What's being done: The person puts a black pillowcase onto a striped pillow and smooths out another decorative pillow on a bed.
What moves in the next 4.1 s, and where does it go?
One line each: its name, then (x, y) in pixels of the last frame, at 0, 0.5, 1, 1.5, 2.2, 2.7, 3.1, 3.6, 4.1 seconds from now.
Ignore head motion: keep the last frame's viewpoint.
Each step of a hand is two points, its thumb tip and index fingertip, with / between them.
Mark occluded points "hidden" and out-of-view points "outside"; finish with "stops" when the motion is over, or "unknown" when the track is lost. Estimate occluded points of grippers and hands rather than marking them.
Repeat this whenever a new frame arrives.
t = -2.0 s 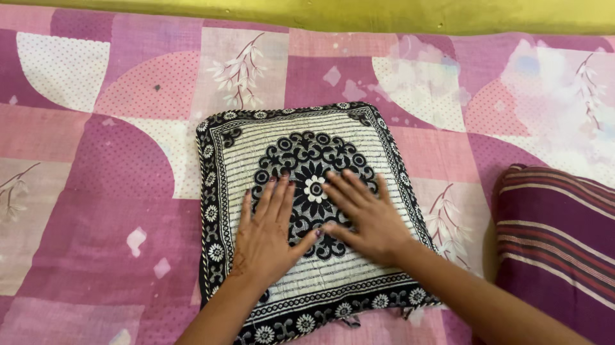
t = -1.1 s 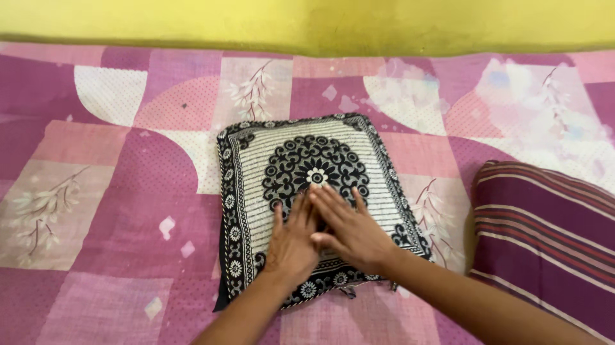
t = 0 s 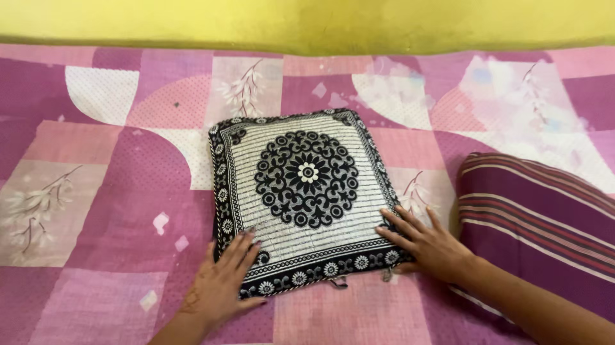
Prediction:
left hand: (272, 297)/(261, 239) (292, 220)/(275, 178) (311, 198)/(301, 173) (294, 196)/(263, 166) (290, 173)/(272, 148) (303, 143)/(291, 121) (266, 125)/(250, 120) (236, 182)/(213, 181) (298, 190)/(287, 166)
right hand: (393, 275)/(374, 225) (347, 217)/(346, 180) (314, 202)/(316, 174) (352, 185)/(356, 159) (338, 167)/(337, 145) (300, 137)/(306, 122) (330, 110)/(344, 106) (377, 171)/(386, 159) (305, 195)/(309, 170)

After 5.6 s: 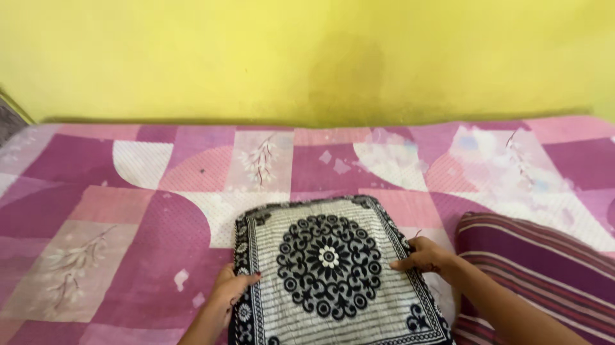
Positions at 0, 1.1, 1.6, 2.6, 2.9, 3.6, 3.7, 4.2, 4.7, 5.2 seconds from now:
cushion in black-and-white mandala cover: (330, 270) (327, 243) (320, 253) stops
left hand: (258, 277)/(248, 269) (260, 248)/(264, 238) (333, 259)/(323, 235) (272, 254)/(255, 235) (331, 225)/(325, 209) (310, 188)/(292, 181) (306, 188)/(285, 180) (290, 240)/(269, 222) (339, 274)/(329, 246) (334, 285)/(327, 251)
right hand: (392, 266)/(397, 259) (398, 231)/(392, 221) (337, 262)/(333, 239) (352, 238)/(353, 221) (340, 214)/(340, 201) (342, 185)/(349, 174) (350, 186)/(357, 174) (385, 241)/(393, 229) (346, 280)/(342, 250) (355, 287)/(344, 256)

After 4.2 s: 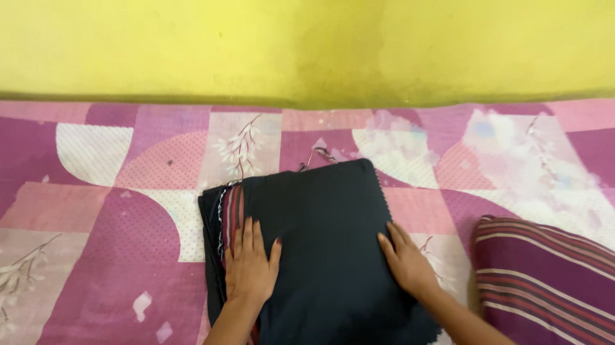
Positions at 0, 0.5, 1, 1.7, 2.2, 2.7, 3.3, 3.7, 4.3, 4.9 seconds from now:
cushion in black-and-white mandala cover: (312, 254) (312, 254) (312, 254) (312, 254) (316, 246) (320, 250) (323, 247) (324, 248) (330, 248) (287, 131)
left hand: (277, 241)/(252, 220) (333, 282)/(322, 249) (328, 297)/(320, 257) (268, 302)/(263, 261) (233, 274)/(228, 271) (220, 263)/(213, 259) (257, 243)/(248, 224) (259, 242)/(257, 232) (262, 243)/(239, 259) (224, 188)/(199, 163)
right hand: (384, 239)/(393, 224) (342, 288)/(337, 254) (352, 299)/(340, 263) (412, 280)/(411, 242) (295, 263)/(299, 236) (255, 286)/(259, 247) (268, 287)/(262, 262) (363, 223)/(379, 199) (378, 222)/(383, 225) (377, 162)/(384, 143)

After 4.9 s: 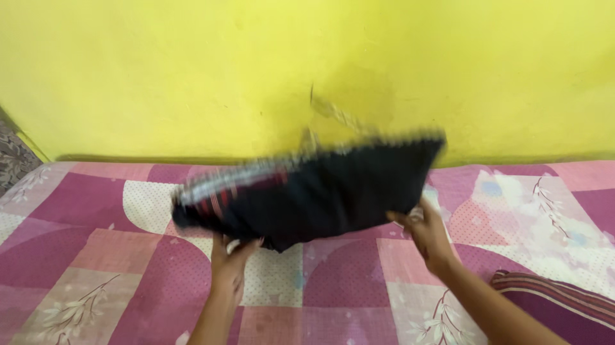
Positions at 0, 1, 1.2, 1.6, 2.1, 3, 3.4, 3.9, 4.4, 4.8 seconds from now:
cushion in black-and-white mandala cover: (312, 192) (336, 306) (336, 306) (336, 306) (336, 306) (321, 317) (149, 301) (4, 289) outside outside
left hand: (260, 239)/(239, 218) (315, 284)/(305, 262) (305, 279)/(292, 258) (290, 261)/(270, 243) (300, 273)/(282, 252) (247, 310)/(246, 322) (63, 332)/(72, 338) outside (23, 294)/outside (26, 291)/outside
right hand: (390, 217)/(394, 200) (319, 287)/(318, 264) (340, 267)/(343, 245) (362, 249)/(371, 229) (361, 268)/(369, 244) (381, 314)/(385, 309) (227, 252)/(234, 243) (112, 225)/(118, 221) (78, 242)/(78, 212) (101, 243)/(82, 225)

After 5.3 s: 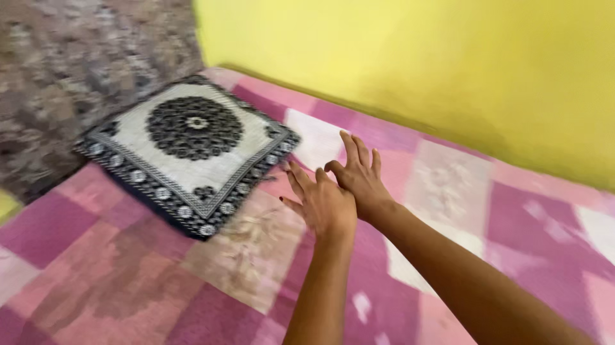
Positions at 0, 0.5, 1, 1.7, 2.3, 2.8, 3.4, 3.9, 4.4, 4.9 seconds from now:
left hand: (337, 184)/(317, 172) outside outside outside outside outside outside outside unknown
right hand: (331, 190)/(328, 168) outside outside outside outside unknown

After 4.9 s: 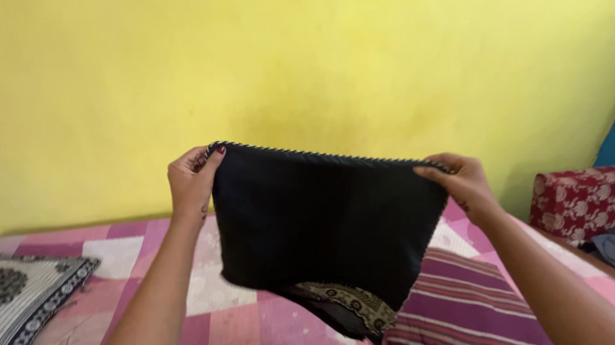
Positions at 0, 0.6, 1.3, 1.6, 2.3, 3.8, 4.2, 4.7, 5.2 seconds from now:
empty black-backed mandala pillowcase: (325, 230) (297, 290) (281, 283) (281, 283) (284, 296) (297, 333) stops
left hand: (222, 150)/(222, 150) (222, 237)/(218, 242) (247, 271)/(246, 261) (262, 297)/(255, 282) (223, 341)/(220, 332) (262, 272)/(249, 258) (251, 305)/(235, 289) (261, 316)/(249, 298) (280, 319)/(275, 299)
right hand: (418, 174)/(422, 168) (364, 228)/(367, 222) (291, 266)/(292, 250) (284, 295)/(287, 274) (363, 309)/(357, 301) (309, 262)/(316, 246) (339, 288)/(344, 268) (329, 297)/(331, 281) (320, 309)/(321, 285)

